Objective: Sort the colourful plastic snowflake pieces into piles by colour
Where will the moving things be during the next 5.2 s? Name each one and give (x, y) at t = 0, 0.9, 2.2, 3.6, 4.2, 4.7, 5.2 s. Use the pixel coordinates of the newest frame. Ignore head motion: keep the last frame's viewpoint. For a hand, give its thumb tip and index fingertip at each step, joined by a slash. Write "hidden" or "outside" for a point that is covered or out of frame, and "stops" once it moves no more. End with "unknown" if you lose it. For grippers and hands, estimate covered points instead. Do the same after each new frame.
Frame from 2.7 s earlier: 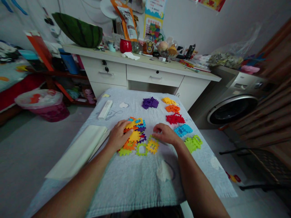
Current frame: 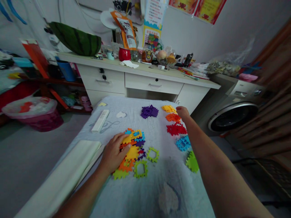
lime green frame piece: (153, 155) (152, 155) (206, 156) hidden hidden hidden hidden
yellow ring frame piece: (137, 134) (137, 134) (137, 134) (151, 135) (151, 132) (160, 116) (169, 107)
right hand: (177, 112)/(175, 109) (154, 162)/(151, 151) (179, 156)/(178, 145) (155, 133)/(153, 133) (156, 134)/(157, 132) (163, 119)/(163, 117) (170, 107)/(171, 106)

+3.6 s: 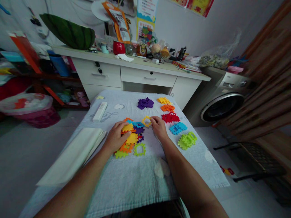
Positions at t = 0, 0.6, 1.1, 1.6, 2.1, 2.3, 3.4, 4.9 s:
yellow ring frame piece: (147, 122) (147, 119) (155, 106) (163, 99) (163, 99) (162, 98) hidden hidden
solid yellow snowflake piece: (128, 128) (128, 128) (128, 128) (128, 128) (128, 128) (128, 128) (128, 125) (148, 102)
right hand: (151, 119)/(149, 120) (151, 120)/(152, 119) (158, 108)/(157, 107) (164, 98)/(165, 97) (165, 96)/(166, 96) (164, 99)/(165, 96) (132, 129)/(130, 124) (152, 103)/(152, 102)

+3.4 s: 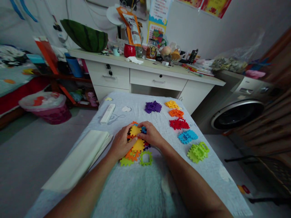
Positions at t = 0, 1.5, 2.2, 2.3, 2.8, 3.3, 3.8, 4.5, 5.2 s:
solid yellow snowflake piece: (135, 130) (157, 107) (173, 104) (173, 104) (172, 104) (172, 103) hidden hidden hidden
blue frame piece: (144, 130) (144, 130) (144, 130) (144, 130) (144, 130) (144, 130) (146, 129) (151, 126) (182, 135)
left hand: (135, 137)/(134, 125) (136, 136)/(136, 130) stops
right hand: (138, 135)/(138, 129) (161, 108)/(161, 107) (178, 105)/(176, 103) (178, 105)/(176, 103) (175, 105)/(174, 102) (176, 106)/(174, 102) (151, 129)/(148, 125) (153, 127)/(151, 128) (185, 134)/(183, 136)

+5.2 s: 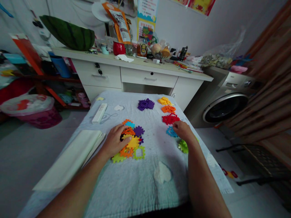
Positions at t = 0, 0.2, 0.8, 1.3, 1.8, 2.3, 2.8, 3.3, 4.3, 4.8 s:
solid purple snowflake piece: (139, 131) (139, 131) (139, 131) (139, 131) (140, 132) (143, 131) (144, 130) (144, 129) (148, 121) (149, 105)
purple frame piece: hidden hidden hidden hidden hidden hidden hidden hidden (143, 118) (135, 116)
right hand: (176, 127)/(174, 130) (178, 128)/(176, 129) (147, 134)/(142, 126) (145, 136)/(140, 129) (143, 137)/(139, 129) (148, 137)/(141, 128) (148, 136)/(143, 127) (147, 135)/(144, 126) (149, 126)/(150, 122) (148, 108)/(151, 106)

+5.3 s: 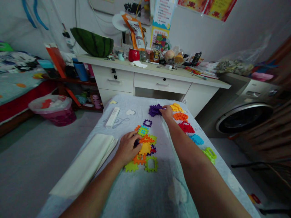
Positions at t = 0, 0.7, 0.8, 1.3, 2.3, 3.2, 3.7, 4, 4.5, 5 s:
purple frame piece: (147, 123) (148, 123) (148, 123) (148, 124) (162, 113) (159, 112) hidden hidden hidden hidden
lime green cutout piece: (143, 131) (143, 131) (143, 131) (143, 131) (143, 131) (143, 131) (144, 132) (146, 131) (154, 127) (155, 133)
left hand: (140, 144)/(141, 140) (140, 144)/(141, 140) (140, 144)/(141, 140) (140, 144)/(142, 140) (141, 145)/(143, 136) (140, 142)/(141, 136) (144, 151)/(141, 135) (142, 171)/(144, 139) (143, 161)/(145, 140) (143, 150)/(143, 139)
right hand: (161, 110)/(162, 109) (148, 124)/(147, 119) (147, 127)/(147, 121) (152, 126)/(148, 125) (163, 116)/(163, 114) (158, 122)/(156, 122) (147, 136)/(146, 129) (149, 133)/(148, 130) (159, 128)/(157, 126) (161, 136)/(154, 129)

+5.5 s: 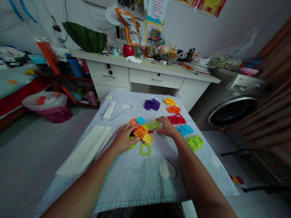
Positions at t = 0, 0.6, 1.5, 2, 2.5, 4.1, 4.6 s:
lime green cutout piece: (156, 125) (191, 142) (189, 145) hidden hidden hidden hidden
solid yellow snowflake piece: (147, 139) (147, 139) (148, 138) (153, 129) (158, 130) (172, 101) (170, 100)
right hand: (158, 129)/(155, 121) (191, 145)/(186, 137) (145, 143)/(146, 132) (155, 130)/(151, 129) (160, 128)/(159, 125) (175, 98)/(176, 97) (173, 98)/(175, 97)

